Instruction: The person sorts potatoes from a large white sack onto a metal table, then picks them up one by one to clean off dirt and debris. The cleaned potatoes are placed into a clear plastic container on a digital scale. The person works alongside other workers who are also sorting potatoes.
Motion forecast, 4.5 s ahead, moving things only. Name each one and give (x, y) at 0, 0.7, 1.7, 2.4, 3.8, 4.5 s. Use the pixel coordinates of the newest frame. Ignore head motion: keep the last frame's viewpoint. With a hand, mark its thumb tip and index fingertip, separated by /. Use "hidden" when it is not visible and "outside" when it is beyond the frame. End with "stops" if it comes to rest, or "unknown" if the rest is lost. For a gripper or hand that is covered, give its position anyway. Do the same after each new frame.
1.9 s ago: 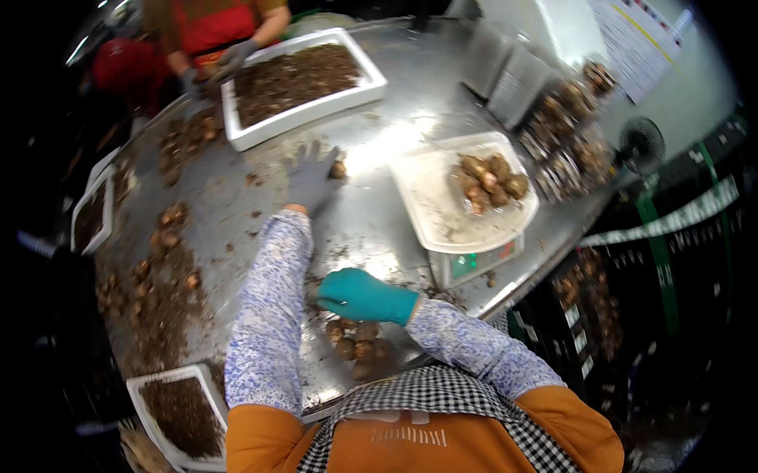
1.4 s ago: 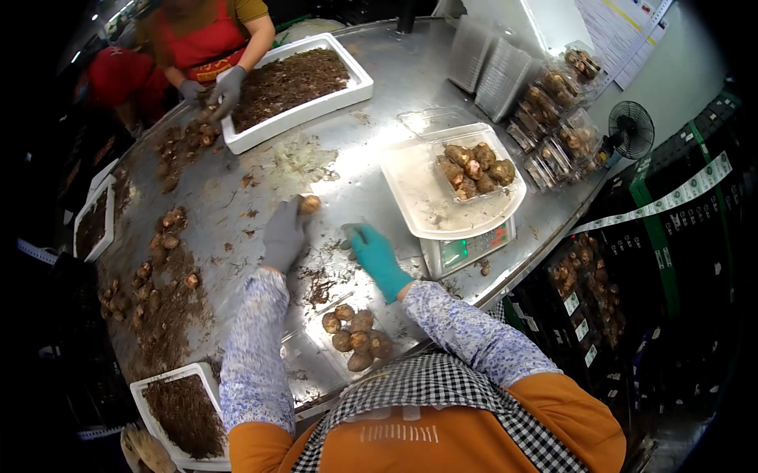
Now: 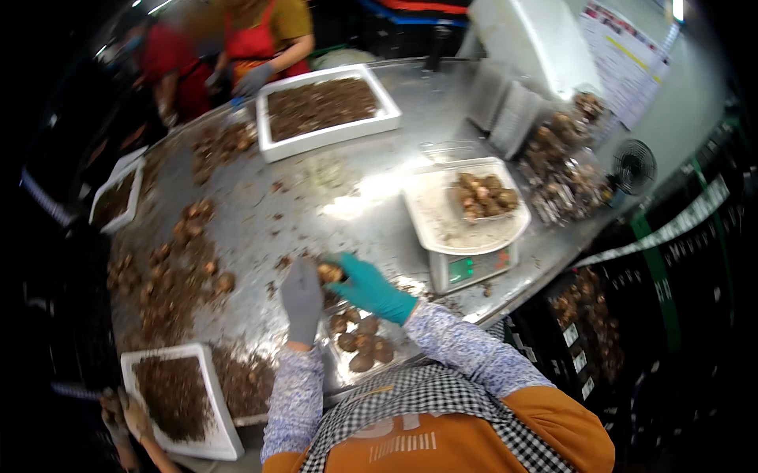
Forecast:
brown potato: (329, 273) (431, 219) hidden hidden hidden hidden
handful of potatoes: hidden hidden hidden (343, 272) (400, 261) (352, 257)
left hand: (319, 265)/(313, 257) (429, 219)/(409, 222) (296, 266)/(298, 269) (350, 245)/(351, 245) (402, 230)/(417, 232) (347, 229)/(359, 232)
right hand: (331, 285)/(325, 254) (485, 200)/(488, 181) (362, 300)/(355, 274) (470, 268)/(467, 256) (444, 248)/(438, 232) (553, 169)/(539, 171)

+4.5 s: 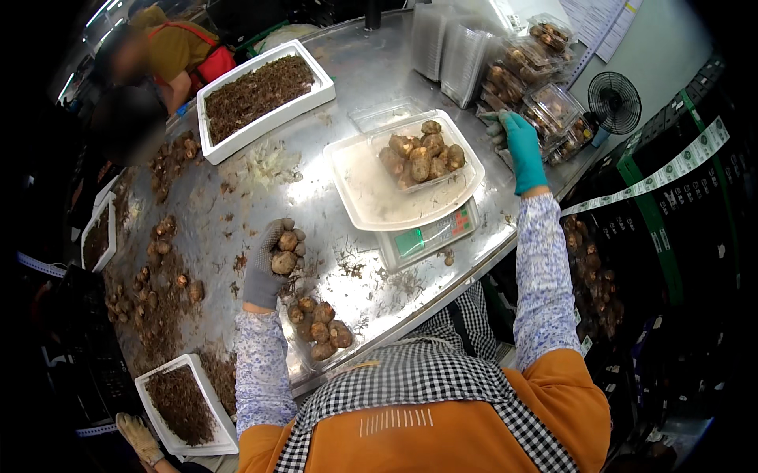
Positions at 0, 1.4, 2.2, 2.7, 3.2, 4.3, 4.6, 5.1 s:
clear plastic clamshell of potatoes: (422, 155) (422, 155) (531, 237) (564, 291) hidden hidden hidden hidden
clear plastic clamshell container: hidden hidden hidden hidden hidden hidden (431, 33) (409, 166)
handful of potatoes: (285, 252) (356, 197) (469, 288) (536, 282) (384, 268) hidden hidden (388, 280)
left hand: (274, 225)/(288, 225) (374, 169)/(375, 182) (496, 267)/(500, 236) (553, 272)/(555, 266) (373, 243)/(385, 236) (404, 296)/(393, 294) (406, 296)/(394, 291) (399, 285)/(391, 284)
right hand: (501, 111)/(486, 115) (467, 178)/(459, 171) (542, 264)/(538, 234) (569, 298)/(572, 301) (553, 184)/(554, 175) outside (432, 59)/(439, 59) (405, 210)/(397, 174)

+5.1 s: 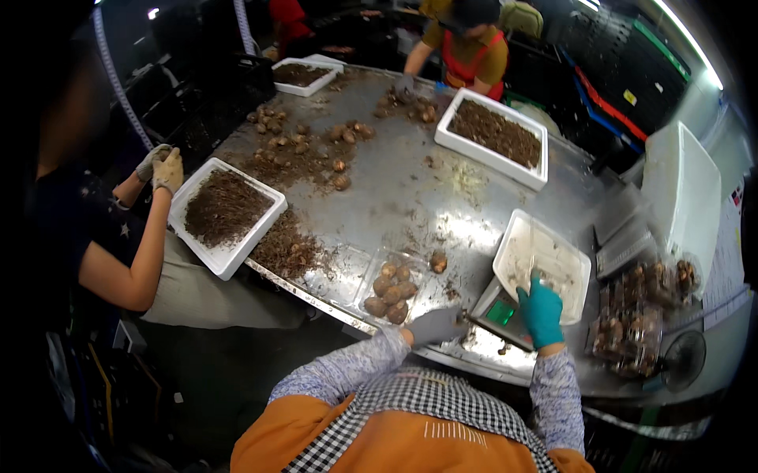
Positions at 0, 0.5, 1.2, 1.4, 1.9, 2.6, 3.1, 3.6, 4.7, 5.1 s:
handful of potatoes: (462, 319) (406, 281) (382, 255) (401, 250) (404, 227) (404, 236) (392, 243) (379, 249) (358, 256) (363, 252)
oval brown potato: (438, 261) (438, 261) (439, 245) (424, 225) (413, 219) (411, 232) (406, 233) (393, 234) hidden hidden
left hand: (466, 328)/(458, 325) (405, 289)/(425, 278) (391, 229)/(403, 238) (410, 218)/(426, 229) (407, 223)/(414, 216) (399, 228)/(404, 225) (396, 232)/(387, 247) (392, 230)/(397, 226) (362, 223)/(383, 233) (362, 231)/(376, 224)
right hand: (519, 292)/(537, 267) (444, 288)/(446, 281) (435, 246)/(440, 236) (423, 229)/(427, 214) (447, 227)/(445, 209) (408, 245)/(410, 220) (406, 240)/(412, 223) (405, 238)/(407, 229) (394, 219)/(406, 192) (386, 241)/(387, 226)

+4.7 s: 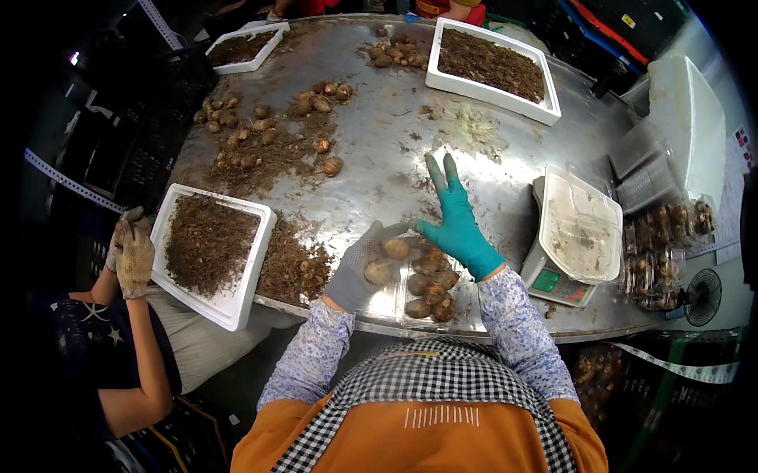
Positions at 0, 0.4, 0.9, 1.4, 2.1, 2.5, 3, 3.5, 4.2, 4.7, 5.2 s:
handful of potatoes: (386, 260) (391, 255) (403, 243) (408, 235) (628, 226) (611, 239) (590, 254) stops
round brown potato: (332, 167) (332, 167) (332, 167) (332, 167) (333, 163) (365, 167) (423, 187) (435, 201) (443, 202) (458, 216) (473, 231)
potato with orange patch: (322, 145) (322, 145) (322, 145) (322, 145) (322, 145) (322, 145) (322, 145) (354, 154) (419, 174) (443, 202) (467, 198)
left hand: (384, 227)/(408, 226) (389, 239)/(399, 218) (399, 221)/(408, 212) (369, 202)/(398, 200) (340, 169)/(325, 154) (374, 168)/(369, 153) (418, 191)/(426, 175) (340, 142)/(320, 130) (411, 176)/(412, 166) (436, 189)/(432, 190) (395, 191)/(383, 181)
right hand: (419, 207)/(428, 171) (418, 239)/(411, 216) (411, 240)/(410, 210) (403, 251)/(407, 217) (622, 221)/(631, 210) (608, 228)/(616, 214) (422, 207)/(432, 171) (437, 206)/(424, 198) (430, 203)/(437, 183) (430, 212)/(440, 188) (467, 208)/(455, 184)

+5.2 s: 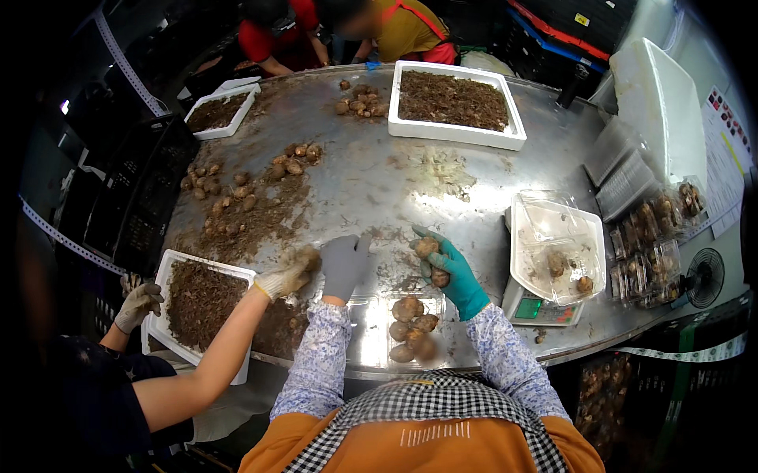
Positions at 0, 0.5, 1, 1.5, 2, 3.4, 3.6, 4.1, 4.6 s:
clear plastic clamshell of potatoes: (413, 330) (413, 330) (413, 330) (416, 331) (432, 319) (450, 205) (447, 218) stops
potato with orange patch: (426, 247) (456, 254) hidden hidden hidden hidden hidden hidden hidden
oblong brown potato: hidden (340, 238) (334, 237) (332, 221) (344, 163) (440, 275) (404, 324) (381, 260) (452, 357)
left hand: (367, 247)/(356, 237) (411, 242)/(411, 239) (338, 235)/(330, 227) (343, 223)/(342, 220) (350, 166)/(341, 157) (445, 287)/(450, 277) (403, 338)/(415, 322) (387, 264)/(385, 251) (464, 368)/(468, 349)
right hand: (431, 255)/(419, 233) (445, 259)/(446, 248) (536, 252)/(539, 235) (434, 334)/(443, 328) (461, 322)/(458, 305) (471, 211)/(469, 206) (466, 223)/(469, 220) (410, 318)/(409, 303) (504, 339)/(512, 317)

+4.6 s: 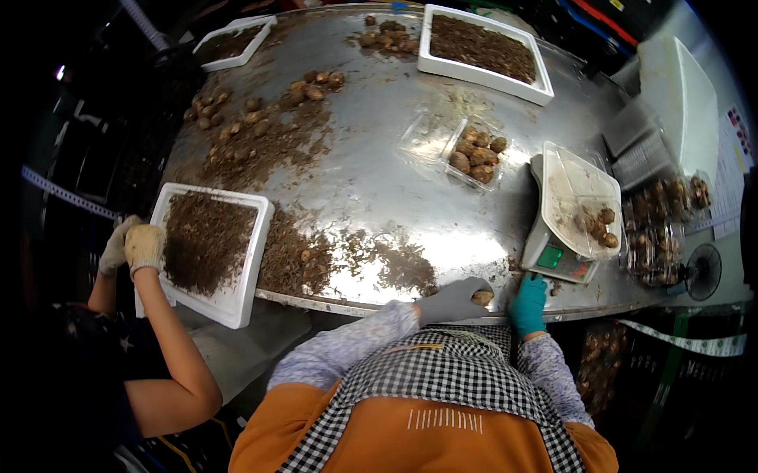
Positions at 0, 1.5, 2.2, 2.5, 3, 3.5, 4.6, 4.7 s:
oblong brown potato: (482, 297) (331, 250) (405, 250) (402, 247) (429, 274) (429, 274) hidden hidden
small brown potato: hidden hidden hidden hidden (288, 111) (322, 196) (310, 221) (310, 223)
left hand: (486, 312)/(489, 293) (337, 237)/(345, 229) (235, 137)/(230, 130) (253, 135)/(241, 128) (296, 113)/(289, 102) (301, 180)/(329, 191) (288, 221)/(313, 208) (288, 224)/(315, 212)
right hand: (518, 289)/(528, 268) (348, 253)/(345, 199) (409, 263)/(400, 246) (408, 266)/(403, 256) (397, 204)/(394, 198) (322, 199)/(311, 177) (314, 225)/(323, 224) (318, 233)/(322, 232)

